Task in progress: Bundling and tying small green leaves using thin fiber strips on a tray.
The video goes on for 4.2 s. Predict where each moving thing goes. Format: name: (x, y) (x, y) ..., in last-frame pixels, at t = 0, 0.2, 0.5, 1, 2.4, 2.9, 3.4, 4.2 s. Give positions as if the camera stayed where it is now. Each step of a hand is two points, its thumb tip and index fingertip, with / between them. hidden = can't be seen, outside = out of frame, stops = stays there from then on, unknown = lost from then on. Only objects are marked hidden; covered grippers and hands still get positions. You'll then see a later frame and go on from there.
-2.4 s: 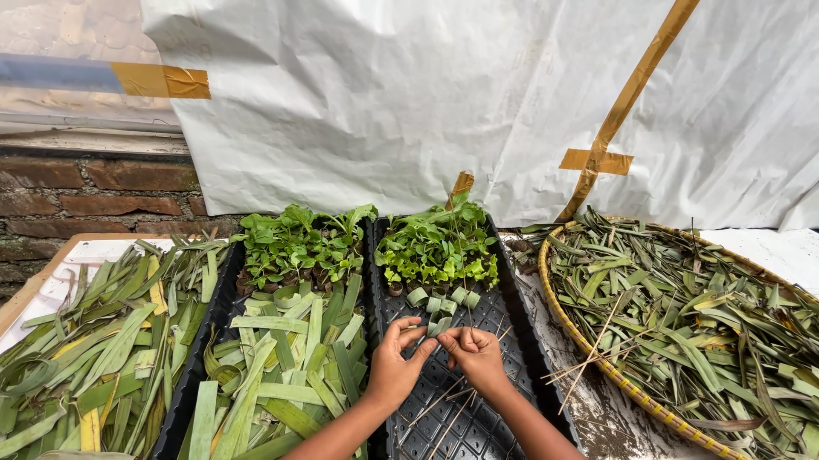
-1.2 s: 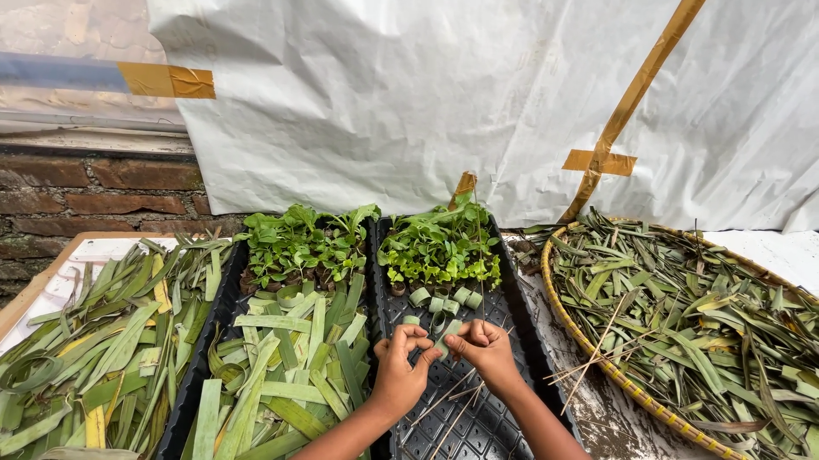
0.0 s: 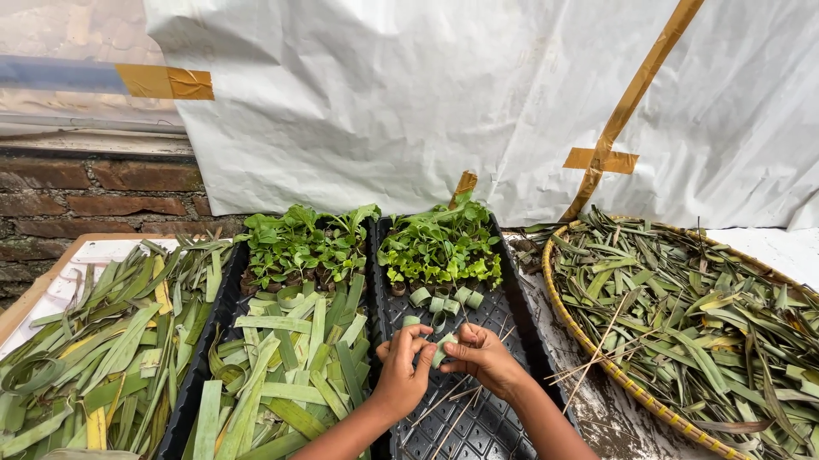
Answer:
rolled green leaf ring: (443, 350) (444, 348) (450, 363) (439, 359) (421, 344) (433, 340) (427, 339) (435, 329)
thin fiber strip: hidden hidden (498, 335) (411, 271) (437, 287) (463, 291) (465, 318) (474, 323)
left hand: (431, 346)/(431, 335) (449, 364)/(439, 337) (450, 375)/(451, 346) (442, 361)/(449, 349) (411, 329)/(429, 339) (428, 340)/(435, 325) (436, 344)/(438, 332) (428, 342)/(419, 312)
right hand: (445, 347)/(473, 345) (447, 348)/(478, 342) (454, 366)/(481, 346) (445, 368)/(478, 355) (425, 353)/(445, 353) (439, 347)/(470, 351) (432, 353)/(463, 359) (441, 344)/(476, 355)

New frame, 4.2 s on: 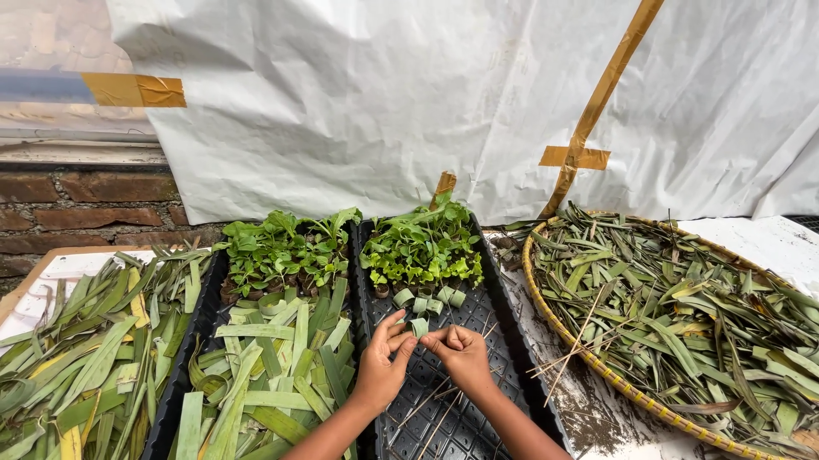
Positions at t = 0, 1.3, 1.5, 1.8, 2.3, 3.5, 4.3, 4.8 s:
rolled green leaf ring: (420, 327) (405, 335) (404, 337) (406, 333) (408, 341) (406, 339) (423, 321) (423, 323)
thin fiber strip: (458, 319) hidden hidden (434, 350) (423, 326) (407, 329) (459, 320) (460, 325)
left hand: (413, 340)/(403, 311) (399, 332)/(395, 311) (400, 333)/(396, 311) (396, 329)/(397, 312) (401, 332)/(403, 338) (411, 337)/(412, 324) (431, 325)/(416, 307) (429, 324)/(412, 308)
right hand: (426, 341)/(461, 350) (421, 344)/(451, 360) (416, 348)/(447, 362) (420, 345)/(442, 364) (420, 344)/(448, 363) (425, 347)/(452, 361) (424, 326)/(464, 343) (423, 333)/(464, 346)

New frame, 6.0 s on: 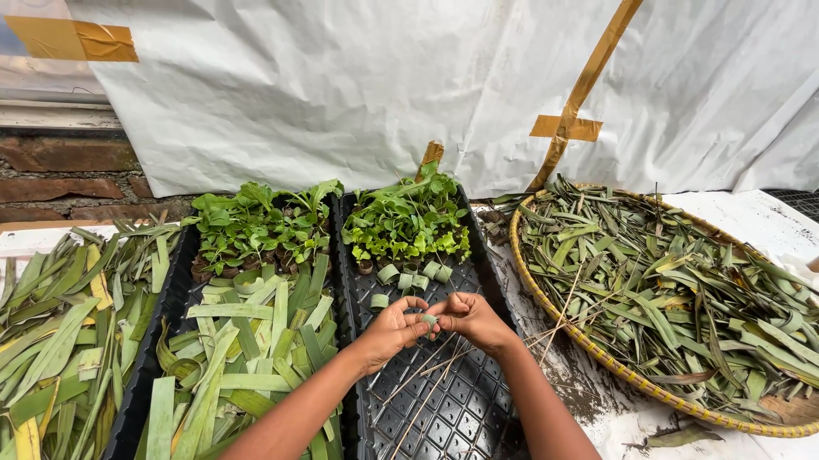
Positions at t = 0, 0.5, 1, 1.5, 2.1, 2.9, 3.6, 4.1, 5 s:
rolled green leaf ring: (429, 319) (428, 315) (431, 314) (421, 305) (414, 300) (422, 311) (421, 312) (424, 303) (415, 299)
thin fiber strip: (456, 294) (455, 288) (454, 287) (452, 279) (447, 286) (444, 283) (449, 266) (472, 268) (483, 276)
left hand: (431, 325)/(426, 307) (429, 321)/(420, 296) (431, 324)/(420, 296) (423, 314)/(406, 295) (414, 308)/(394, 293) (416, 300)/(414, 283) (412, 302)/(418, 286) (411, 302)/(399, 290) (417, 309)/(399, 287)
right hand: (432, 322)/(467, 313) (441, 303)/(473, 308) (438, 318)/(465, 313) (434, 302)/(465, 307) (420, 311)/(455, 318) (420, 324)/(455, 316) (432, 313)/(459, 307) (431, 310)/(458, 303) (450, 293)/(434, 296)

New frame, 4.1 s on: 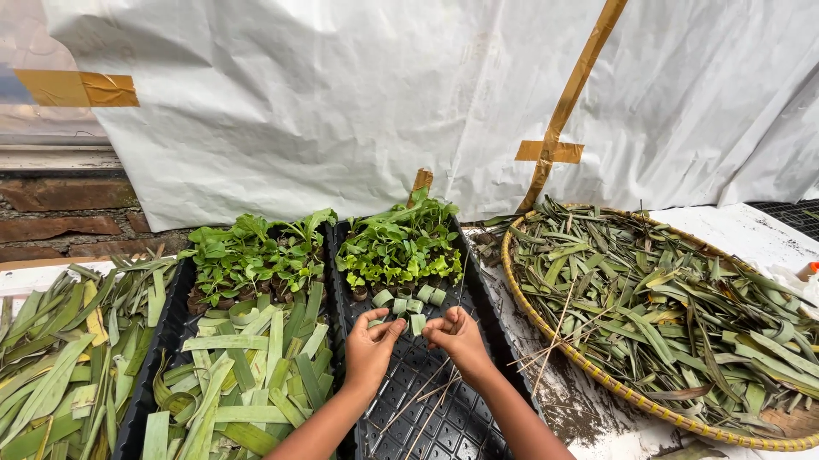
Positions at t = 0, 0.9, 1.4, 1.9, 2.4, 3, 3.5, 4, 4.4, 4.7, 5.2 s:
rolled green leaf ring: (417, 325) (408, 321) (404, 318) (413, 312) (419, 321) (414, 310) (414, 310) (426, 310) stops
thin fiber strip: (462, 287) (473, 295) (471, 342) (480, 352) (488, 352) (484, 363) (486, 350) (488, 328) stops
left hand: (404, 323)/(391, 312) (409, 330)/(391, 310) (405, 326)/(389, 307) (417, 324)/(403, 304) (422, 330)/(409, 311) (413, 321)/(406, 301) (416, 326)/(407, 306) (403, 312)/(392, 290) (411, 318)/(394, 292) (416, 321)/(401, 289) (424, 335)/(422, 309)
right hand: (424, 331)/(450, 323) (441, 313)/(426, 317) (415, 334)/(421, 335) (422, 331)/(429, 333) (434, 332)/(440, 333) (422, 330)/(428, 330) (422, 334)/(426, 334) (438, 318)/(444, 319) stops

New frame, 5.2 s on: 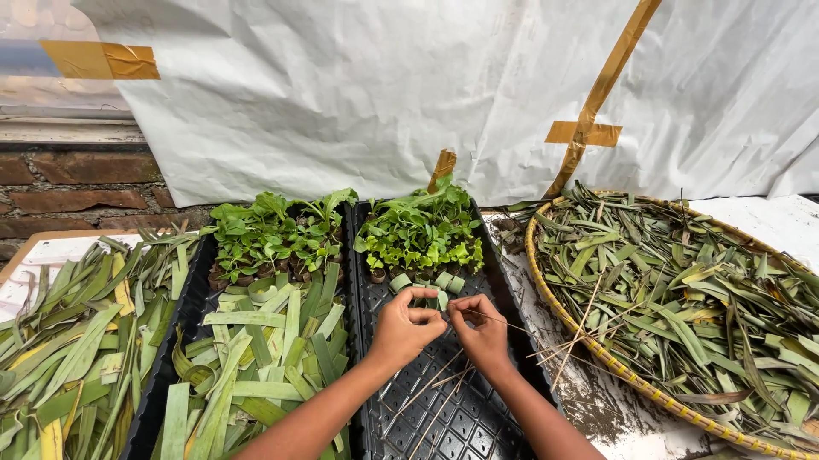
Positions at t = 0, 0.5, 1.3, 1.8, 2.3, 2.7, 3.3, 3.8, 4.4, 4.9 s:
thin fiber strip: (504, 323) (506, 320) (485, 380) (505, 369) (511, 357) (506, 341) (507, 344) (509, 320) stops
left hand: (439, 323)/(438, 296) (434, 311)/(423, 290) (427, 312)/(419, 288) (430, 306)/(422, 290) (435, 309)/(428, 294) (433, 309)/(419, 291) (432, 310)/(413, 301) (434, 311)/(415, 301) (439, 315)/(429, 294) (440, 317)/(427, 292)
right hand: (451, 309)/(457, 307) (455, 305)/(463, 305) (449, 318)/(434, 307) (453, 311)/(450, 300) (452, 314)/(451, 308) (448, 316)/(451, 313) (447, 314)/(452, 316) (449, 314)/(446, 317) (451, 314)/(450, 314) (453, 322)/(458, 329)

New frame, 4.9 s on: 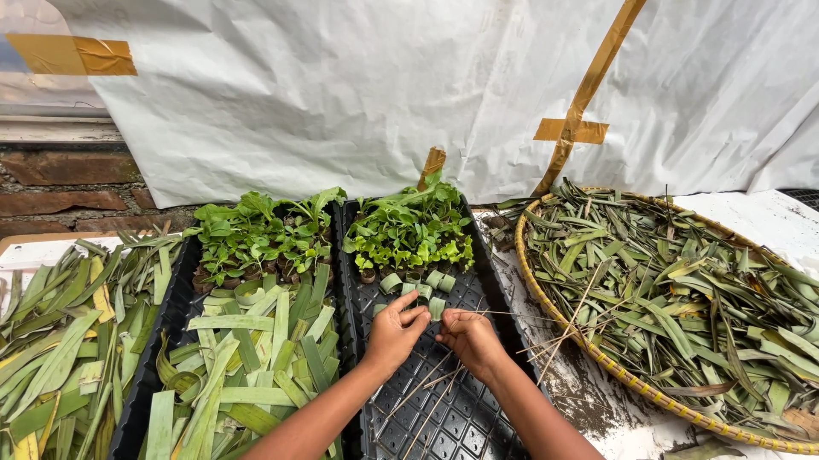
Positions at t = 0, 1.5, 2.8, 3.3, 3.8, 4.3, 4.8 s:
thin fiber strip: (494, 313) (496, 308) (497, 305) (493, 295) (499, 316) stops

